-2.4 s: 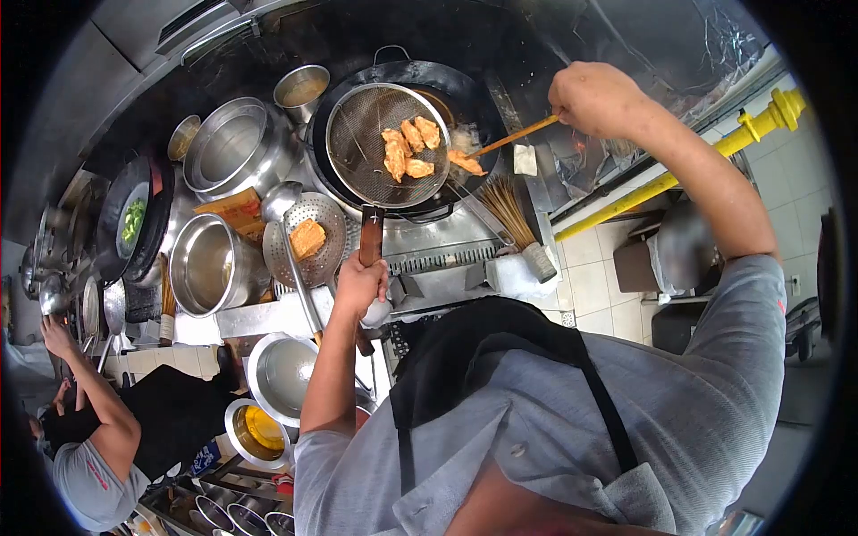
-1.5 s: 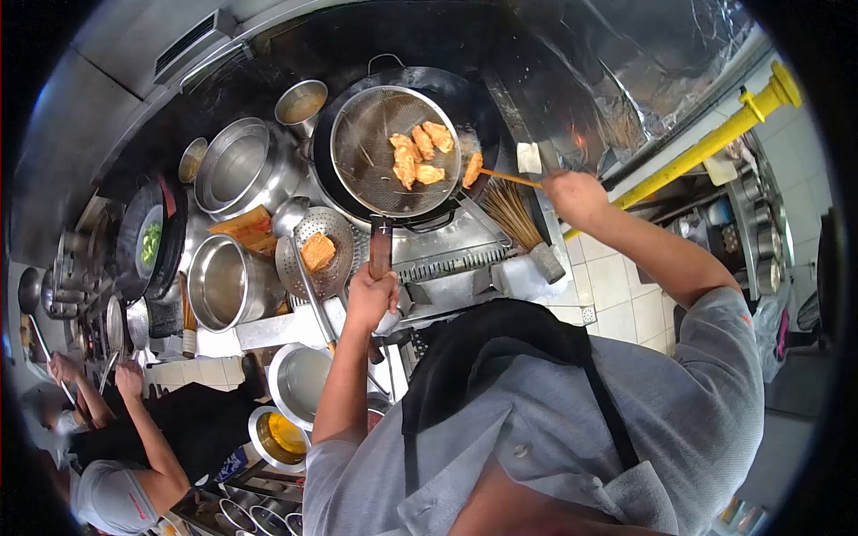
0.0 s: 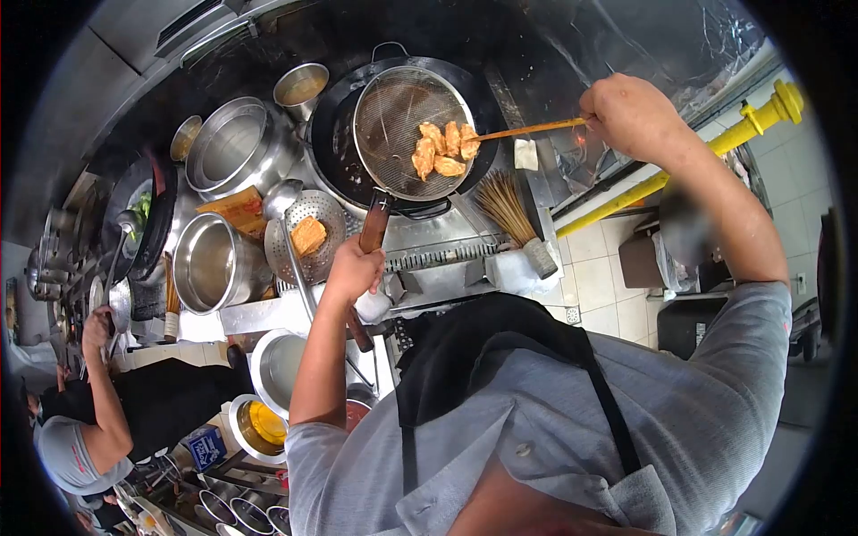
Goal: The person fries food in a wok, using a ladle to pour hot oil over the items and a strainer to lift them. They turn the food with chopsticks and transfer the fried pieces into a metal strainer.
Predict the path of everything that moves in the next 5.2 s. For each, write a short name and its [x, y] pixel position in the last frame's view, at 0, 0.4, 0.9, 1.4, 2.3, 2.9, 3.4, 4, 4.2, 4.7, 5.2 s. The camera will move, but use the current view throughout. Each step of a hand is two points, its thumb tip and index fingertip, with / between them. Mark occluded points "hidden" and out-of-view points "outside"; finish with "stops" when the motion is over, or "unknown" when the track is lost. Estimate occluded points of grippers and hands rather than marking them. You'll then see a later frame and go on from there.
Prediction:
wire strainer with wooden handle: [413, 135] [417, 135] [438, 129] [394, 138] [403, 133] [427, 132] [434, 131] [428, 134] [426, 136] [426, 135] [407, 132]
long wooden chopsticks: [531, 130] [526, 126] [519, 121] [530, 134] [512, 167] [525, 164] [559, 147] [543, 132] [541, 138] [533, 134] [525, 128]
fried chicken wing: [469, 141] [475, 142] [486, 146] [471, 148] [472, 150] [500, 152] hidden hidden hidden hidden hidden
fried chicken wing: [452, 138] [456, 140] [469, 140] [433, 135] [449, 132] [481, 137] [483, 144] [476, 145] [478, 146] [474, 146] [474, 138]
fried chicken wing: [432, 135] [436, 136] [452, 132] [414, 136] [424, 131] [453, 133] [460, 136] [453, 137] [452, 137] [451, 137] [433, 135]
fried chicken wing: [449, 166] [453, 167] [463, 168] [438, 164] [447, 162] [470, 162] [474, 167] [469, 167] [468, 167] [466, 167] [451, 162]
fried chicken wing: [424, 158] [427, 158] [441, 154] [410, 159] [420, 156] [445, 156] [449, 157] [443, 159] [443, 160] [441, 160] [425, 157]
left hand: [383, 249]/[378, 250] [384, 248]/[380, 245] [390, 247]/[386, 241] [375, 254]/[372, 256] [386, 252]/[383, 255] [395, 247]/[393, 248] [400, 249]/[396, 248] [399, 247]/[394, 250] [399, 248]/[395, 250] [400, 250]/[396, 247] [392, 247]/[388, 246]

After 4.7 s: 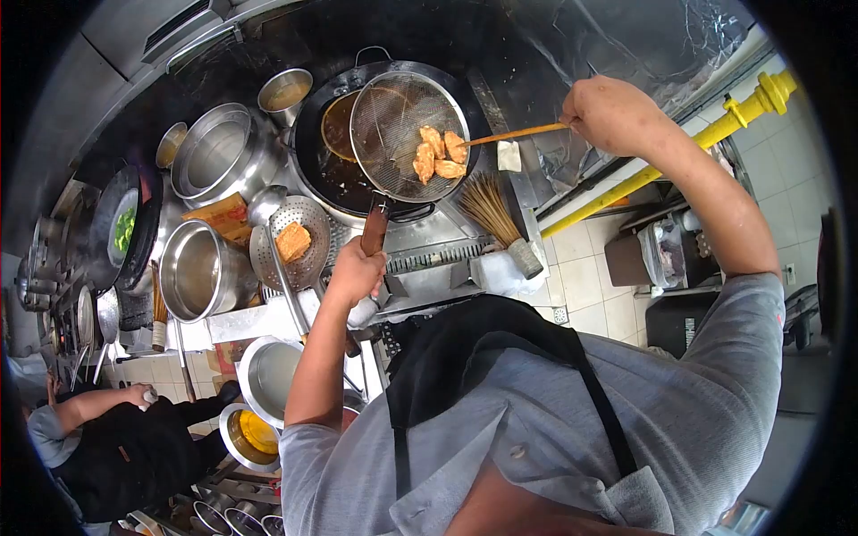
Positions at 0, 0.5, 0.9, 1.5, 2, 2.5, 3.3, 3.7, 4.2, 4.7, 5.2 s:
wire strainer with wooden handle: [409, 138] [390, 136] [388, 134] [393, 135] [412, 131] [415, 134] [411, 136] [401, 132] [406, 133] [401, 133] [395, 136]
long wooden chopsticks: [515, 134] [507, 128] [503, 139] [491, 160] [506, 160] [529, 141] [495, 130] [514, 141] [520, 138] [516, 138] [498, 168]
fried chicken wing: [456, 147] [456, 139] [456, 147] [459, 150] [480, 155] hidden hidden hidden hidden hidden hidden
fried chicken wing: [433, 139] [415, 137] [414, 137] [420, 136] [443, 134] [446, 141] [446, 141] [468, 150] [480, 148] [477, 152] [463, 158]
fried chicken wing: [449, 169] [433, 164] [431, 164] [435, 166] [455, 165] [456, 169] [453, 167] [442, 162] [446, 163] [441, 162] [437, 162]
fried chicken wing: [424, 162] [408, 160] [405, 159] [410, 160] [429, 157] [432, 162] [427, 161] [417, 155] [420, 157] [416, 155] [409, 158]
right hand: [581, 118]/[577, 117] [580, 121]/[573, 122] [573, 131]/[570, 132] [532, 177]/[530, 178] [549, 174]/[545, 175] [595, 148]/[590, 148] [561, 120]/[554, 118] [584, 137]/[577, 137] [577, 126]/[574, 129] [567, 119]/[562, 123] [541, 183]/[533, 183]

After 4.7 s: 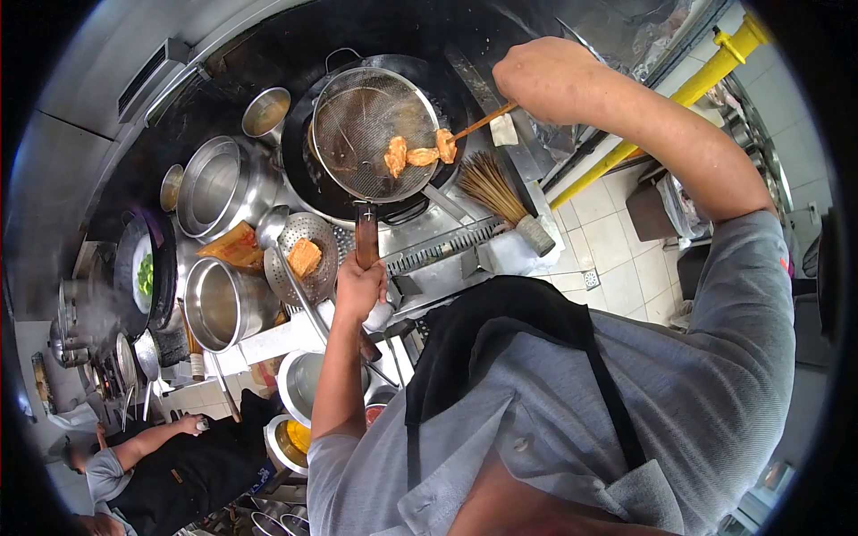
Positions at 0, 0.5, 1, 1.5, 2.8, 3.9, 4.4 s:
wire strainer with wooden handle: [375, 137] [371, 141] [387, 130] [384, 140] [368, 131] [376, 131] [390, 124]
long wooden chopsticks: [484, 122] [482, 151] [489, 150] [510, 141] [487, 123] [486, 148] [500, 148]
fried chicken wing: [422, 157] [418, 158] [440, 154] [437, 158] [438, 146] [450, 142] hidden
fried chicken wing: [395, 155] [390, 160] [410, 155] [408, 161] [397, 151] [412, 152] [431, 144]
right hand: [535, 89]/[531, 94] [531, 159]/[524, 160] [540, 160]/[535, 160] [595, 135]/[588, 132] [545, 100]/[544, 99] [521, 155]/[520, 155] [543, 153]/[538, 155]

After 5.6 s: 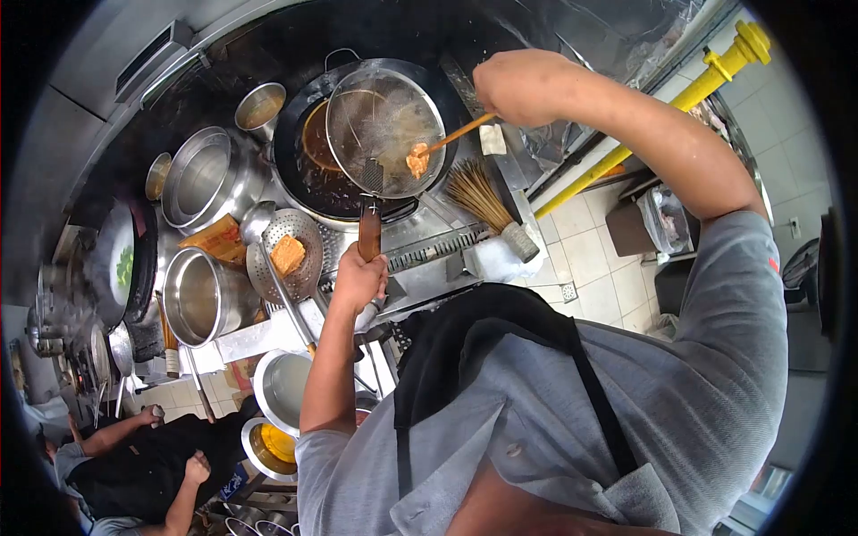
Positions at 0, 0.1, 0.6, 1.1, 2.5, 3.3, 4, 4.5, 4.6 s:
wire strainer with wooden handle: [385, 134] [382, 135] [371, 132] [367, 130] [271, 182] [181, 292] stops
long wooden chopsticks: [463, 131] [466, 131] [496, 140] [474, 165] [455, 153] [337, 527] outside outside outside
fried chicken wing: [418, 161] [417, 159] [444, 152] [441, 153] hidden hidden hidden hidden hidden
left hand: [385, 256]/[380, 255] [385, 254]/[379, 254] [383, 250]/[376, 249] [380, 253]/[372, 252] [346, 300]/[349, 307] [302, 474]/[319, 472] outside outside outside
right hand: [509, 108]/[510, 106] [518, 104]/[518, 101] [553, 130]/[551, 131] [507, 178]/[499, 178] [528, 179]/[522, 181] [391, 509]/[388, 505] outside [468, 535]/[468, 529] [453, 513]/[448, 507]

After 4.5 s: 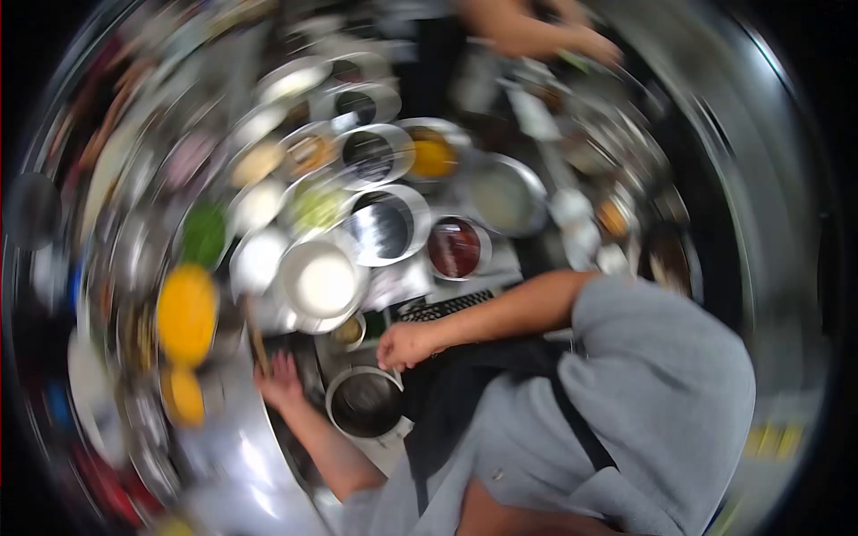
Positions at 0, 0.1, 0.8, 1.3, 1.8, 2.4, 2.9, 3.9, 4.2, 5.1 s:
fine mesh skimmer with metal handle: hidden hidden [688, 268] [694, 274] [710, 307] [682, 277] [694, 287] [708, 291] [713, 301] [688, 261]
metal tongs: hidden hidden [508, 308] [598, 274] [589, 254] [576, 263] [574, 265] [569, 256] stops
left hand: [254, 364]/[265, 356] [247, 341]/[273, 341] [469, 301]/[471, 310] [566, 266]/[561, 264] [562, 248]/[558, 248] [545, 262]/[538, 263] [544, 280]/[535, 277] [542, 265]/[532, 260] [541, 267]/[530, 260] [534, 273]/[523, 268]
right hand: [385, 367]/[386, 366] [436, 345]/[436, 340] [682, 310]/[672, 312] [695, 328]/[693, 329] [695, 359]/[696, 360] [674, 334]/[672, 336] [683, 346]/[678, 349] [693, 349]/[691, 353] [698, 343]/[696, 347] [683, 324]/[681, 329]

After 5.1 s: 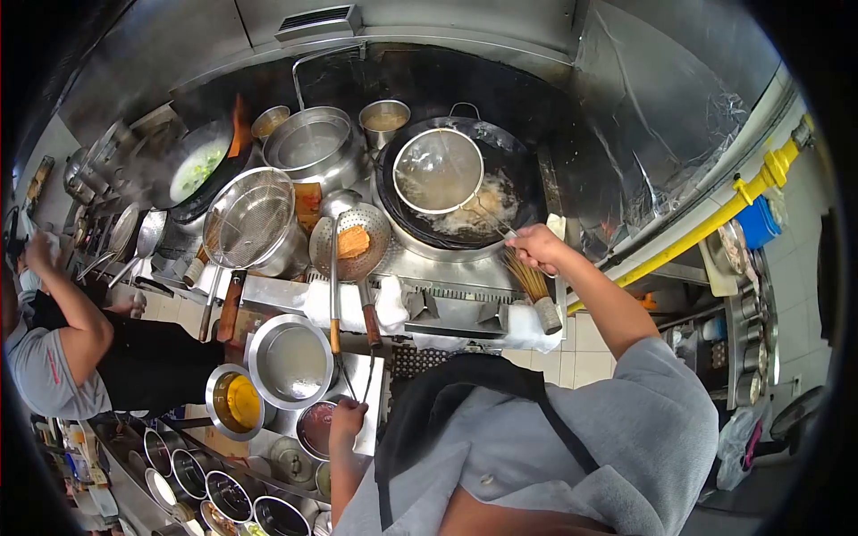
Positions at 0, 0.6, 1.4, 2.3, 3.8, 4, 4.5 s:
fine mesh skimmer with metal handle: [438, 172] [564, 121] [286, 185] [253, 210] [253, 210] [253, 210] [354, 244]
long steel ladle: [334, 265] [334, 265] [334, 265] [349, 255] [481, 213] [487, 220] [485, 183]
metal tongs: [358, 379] [360, 381] [337, 383] hidden [344, 384] [344, 384] hidden
left hand: [365, 404]/[357, 405] [365, 402]/[358, 402] [344, 398]/[339, 398] [321, 314]/[337, 321] [297, 356]/[311, 359] [246, 308]/[270, 304] [329, 383]/[340, 370]
right hand: [510, 241]/[515, 247] [589, 218]/[588, 221] [333, 276]/[342, 277] [323, 279]/[330, 286] [490, 255]/[491, 230] [506, 265]/[510, 257] [503, 241]/[507, 218]

